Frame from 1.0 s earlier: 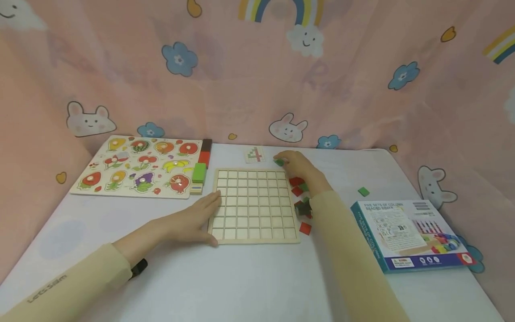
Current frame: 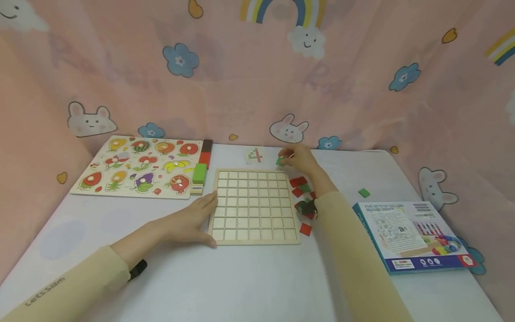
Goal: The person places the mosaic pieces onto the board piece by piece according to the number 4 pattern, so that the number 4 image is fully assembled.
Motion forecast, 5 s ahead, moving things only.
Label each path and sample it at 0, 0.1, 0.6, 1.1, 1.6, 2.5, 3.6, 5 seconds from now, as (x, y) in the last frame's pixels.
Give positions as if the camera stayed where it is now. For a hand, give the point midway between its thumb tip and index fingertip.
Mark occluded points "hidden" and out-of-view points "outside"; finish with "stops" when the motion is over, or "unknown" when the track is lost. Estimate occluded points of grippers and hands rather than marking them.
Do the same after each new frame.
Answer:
green square mosaic tile: (280, 162) (274, 164) (263, 172) stops
green square mosaic tile: (364, 193) (364, 193) (364, 193) (364, 193) (364, 193) (364, 193) (360, 188) (256, 178)
right hand: (282, 159) (276, 160) (263, 168) (263, 172) (266, 171) (358, 174) (362, 190) (255, 175)

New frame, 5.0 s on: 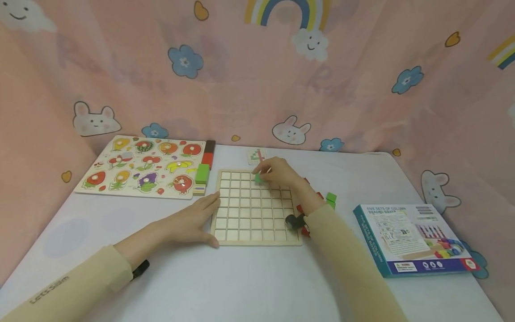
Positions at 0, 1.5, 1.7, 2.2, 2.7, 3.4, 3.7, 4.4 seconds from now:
green square mosaic tile: (332, 197) (332, 197) (332, 197) (332, 197) (331, 197) (329, 188) (326, 184) (255, 183)
right hand: (257, 176) (286, 172) (305, 173) (336, 193) (333, 197) (333, 190) (329, 182) (259, 180)

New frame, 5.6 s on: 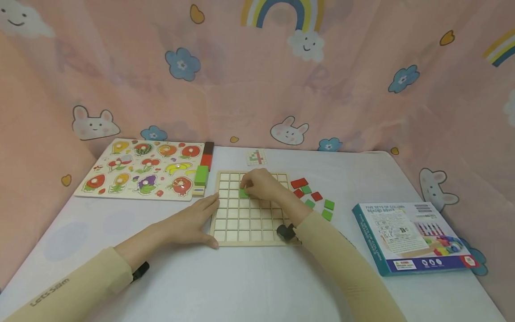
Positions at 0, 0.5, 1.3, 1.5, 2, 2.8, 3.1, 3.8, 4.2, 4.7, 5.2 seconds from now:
green square mosaic tile: (329, 205) (329, 205) (329, 205) (329, 205) (329, 205) (329, 205) (329, 204) (323, 194) (276, 185) (241, 193) (233, 202)
right hand: (243, 191) (252, 185) (324, 193) (332, 201) (332, 204) (331, 205) (332, 204) (325, 194) (277, 184) (241, 190) (233, 199)

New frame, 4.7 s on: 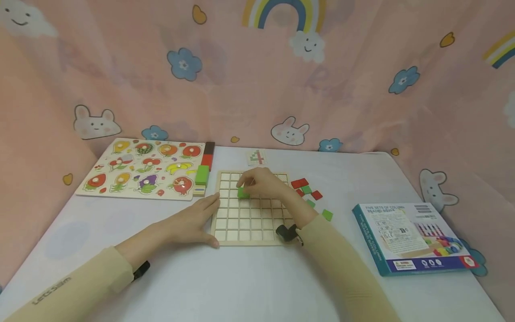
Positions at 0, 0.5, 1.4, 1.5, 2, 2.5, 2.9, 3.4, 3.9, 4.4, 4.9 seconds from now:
green square mosaic tile: (241, 192) (233, 202) stops
green square mosaic tile: (306, 190) (306, 190) (306, 190) (306, 190) (306, 190) (306, 190) (306, 189) (308, 188) (292, 176) (254, 188) (234, 208)
right hand: (242, 190) (233, 198) (246, 185) (260, 178) (305, 180) (310, 189) (309, 189) (312, 187) (293, 176) (256, 187) (234, 206)

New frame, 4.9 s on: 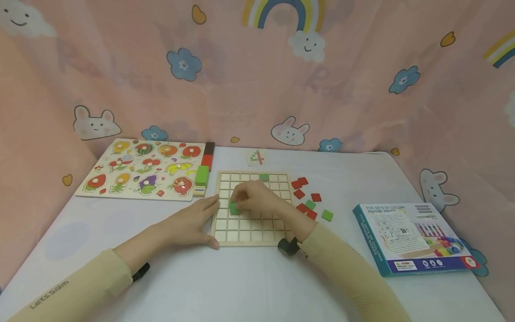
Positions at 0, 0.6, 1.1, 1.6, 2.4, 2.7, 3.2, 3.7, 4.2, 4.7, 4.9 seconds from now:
green square mosaic tile: (327, 216) (327, 216) (327, 216) (327, 216) (327, 216) (326, 213) (323, 206) (285, 194) (248, 201) (245, 212) (245, 213)
right hand: (234, 206) (233, 211) (241, 206) (300, 191) (327, 215) (326, 214) (327, 206) (286, 193) (248, 201) (244, 209) (244, 210)

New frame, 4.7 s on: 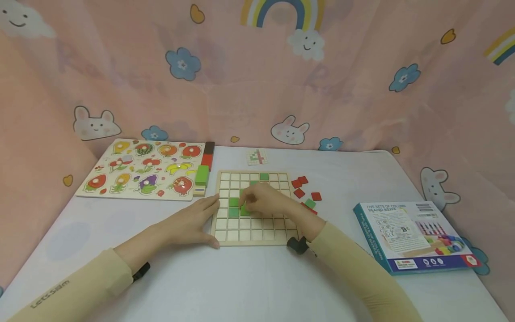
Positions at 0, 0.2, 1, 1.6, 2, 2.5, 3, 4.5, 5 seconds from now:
green square mosaic tile: (311, 203) (311, 203) (311, 203) (311, 203) (311, 203) (309, 203) (310, 200) (256, 211) (256, 212)
right hand: (244, 208) (244, 209) (263, 198) (308, 196) (312, 202) (312, 204) (314, 200) (256, 209) (256, 211)

